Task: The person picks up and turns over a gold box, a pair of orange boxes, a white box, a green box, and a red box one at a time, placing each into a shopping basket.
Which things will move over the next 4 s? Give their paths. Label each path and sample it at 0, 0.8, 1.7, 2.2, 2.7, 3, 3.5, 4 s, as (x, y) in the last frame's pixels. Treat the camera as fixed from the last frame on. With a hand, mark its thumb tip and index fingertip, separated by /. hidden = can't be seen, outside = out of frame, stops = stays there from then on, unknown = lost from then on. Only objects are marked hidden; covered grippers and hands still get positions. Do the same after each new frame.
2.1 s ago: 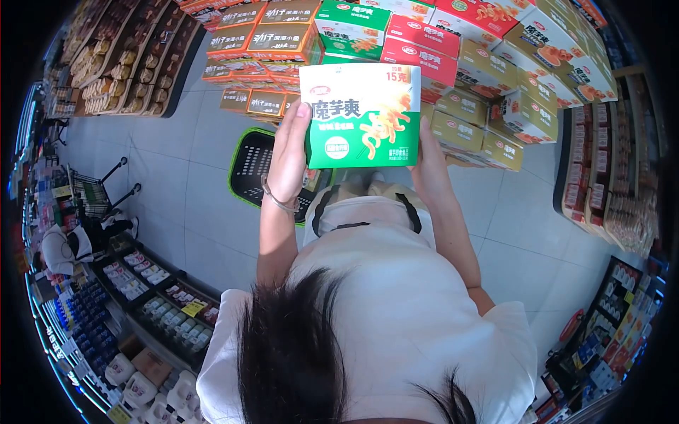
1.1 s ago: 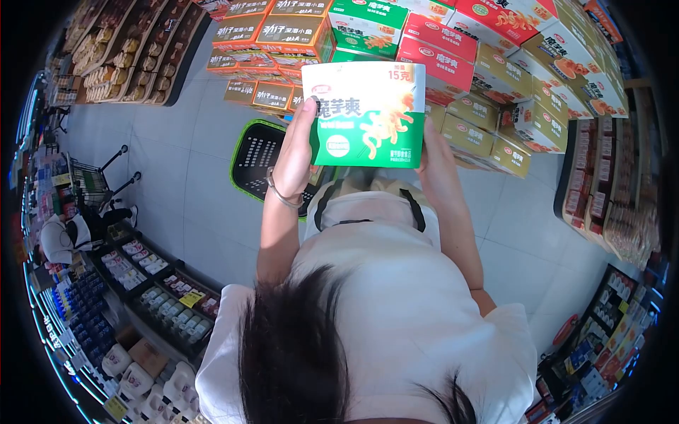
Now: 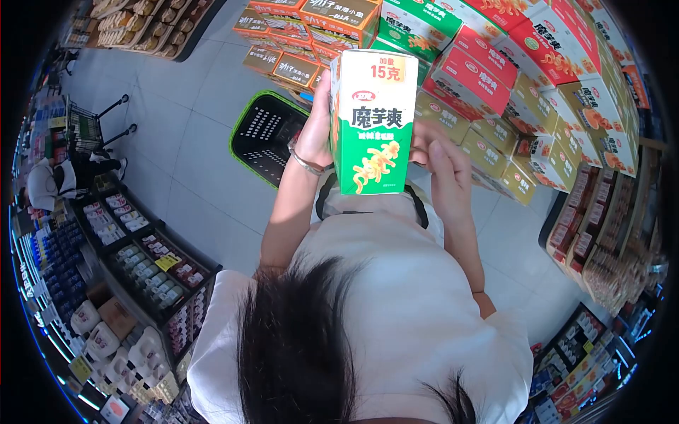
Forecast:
green and white snack box: (373, 123) (331, 107) (324, 97) (329, 98) (354, 137) (366, 136) (367, 135) (359, 127)
left hand: (321, 77)/(370, 83) (355, 97)/(402, 99) (351, 91)/(391, 87) (343, 91)/(390, 95) (320, 93)/(351, 100) (331, 96)/(350, 110) (327, 98)/(341, 117) (301, 96)/(327, 105)
right hand: (431, 146)/(412, 123) (419, 159)/(389, 145) (434, 132)/(411, 129) (421, 133)/(403, 122) (399, 140)/(401, 106) (404, 139)/(415, 106) (382, 158)/(400, 121) (404, 134)/(394, 120)

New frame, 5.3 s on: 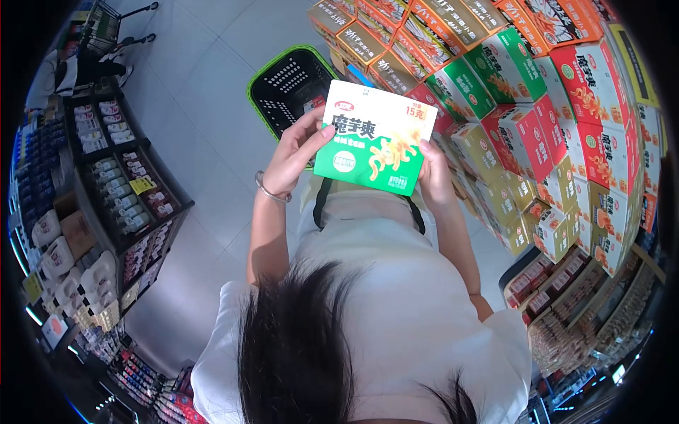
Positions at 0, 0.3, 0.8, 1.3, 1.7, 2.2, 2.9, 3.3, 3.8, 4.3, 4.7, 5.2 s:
green and white snack box: (376, 138) (344, 141) (299, 138) (313, 119) (326, 125) stops
left hand: (333, 128)/(339, 111) (309, 146)/(308, 131) (289, 141)/(292, 147) (310, 116)/(310, 126) (325, 125)/(326, 131) (318, 131)/(320, 132) (301, 164)/(304, 162) (408, 135)/(411, 134) (491, 130)/(494, 128) (567, 91)/(571, 75) (579, 79)/(580, 48) (575, 89)/(581, 54)
right hand: (421, 141)/(404, 125) (386, 131)/(368, 126) (349, 158)/(355, 153) (331, 125)/(330, 127) (342, 117)/(342, 118) (340, 132)/(339, 133) (388, 154)/(383, 157) (466, 187)/(457, 179) (521, 222)/(519, 211) (600, 185)/(609, 179) (618, 108)/(646, 115) (606, 110)/(636, 110)

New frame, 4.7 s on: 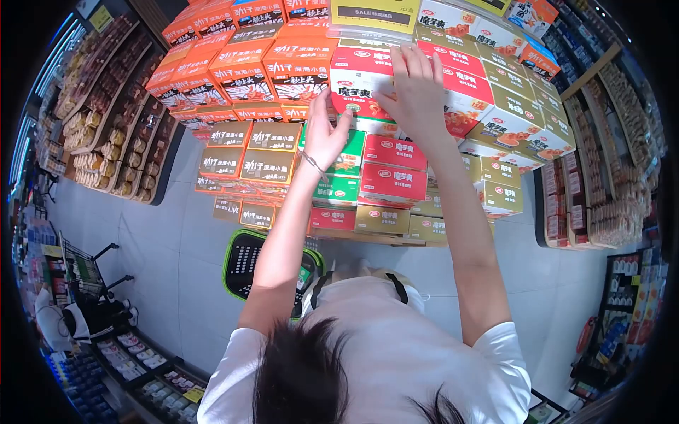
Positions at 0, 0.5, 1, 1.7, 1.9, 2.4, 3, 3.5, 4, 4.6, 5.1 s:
red and white snack box: (366, 83) (370, 88) (371, 111) (347, 219) (351, 215) (329, 219) (329, 227) (336, 232) (337, 229) (338, 227) (349, 220)
left hand: (349, 112)/(329, 89) (351, 124)/(329, 95) (330, 166)/(310, 126) (310, 240)/(289, 203) (298, 236)/(287, 202) (272, 232)/(276, 207) (272, 238)/(285, 215) (281, 240)/(296, 220) unknown
right hand: (382, 86)/(396, 49) (380, 101)/(391, 60) (380, 149)/(400, 97) (398, 230)/(385, 203) (395, 232)/(390, 201) (387, 226)/(369, 207) (385, 233)/(370, 210) (394, 243)/(386, 215) (394, 242)/(386, 214) (394, 235)/(383, 207) (396, 227)/(388, 205)

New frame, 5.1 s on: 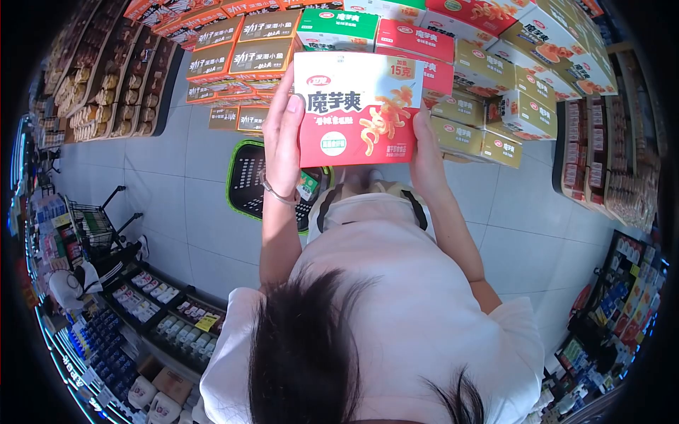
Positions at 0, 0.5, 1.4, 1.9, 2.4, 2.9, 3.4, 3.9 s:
red and white snack box: (356, 109) (353, 102) (356, 118) (359, 159) (366, 156) (344, 159) (348, 162) (351, 165)
left hand: (294, 98)/(294, 72) (283, 92)/(289, 68) (319, 128)/(297, 70) (326, 179)/(300, 110) (335, 183)/(314, 104) (294, 146)/(284, 111) (263, 144)/(294, 125) (285, 144)/(307, 138)
right hand: (418, 112)/(407, 89) (400, 108)/(400, 86) (396, 110)/(365, 102) (397, 142)/(365, 136) (417, 153)/(389, 142) (411, 145)/(381, 139) (413, 156)/(391, 129) (417, 151)/(393, 124)

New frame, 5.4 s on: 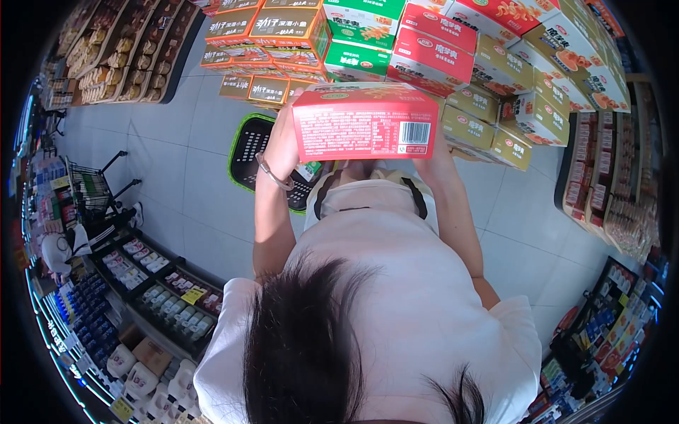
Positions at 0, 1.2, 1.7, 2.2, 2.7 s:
red and white snack box: (366, 122) (356, 128) (351, 130) (347, 127) (351, 122)
left hand: (310, 103)/(324, 100) (294, 111)/(311, 108) (292, 115)/(307, 110) (292, 114)/(307, 109) (287, 104)/(305, 102)
right hand: (433, 104)/(405, 94) (418, 109)/(391, 98) unknown

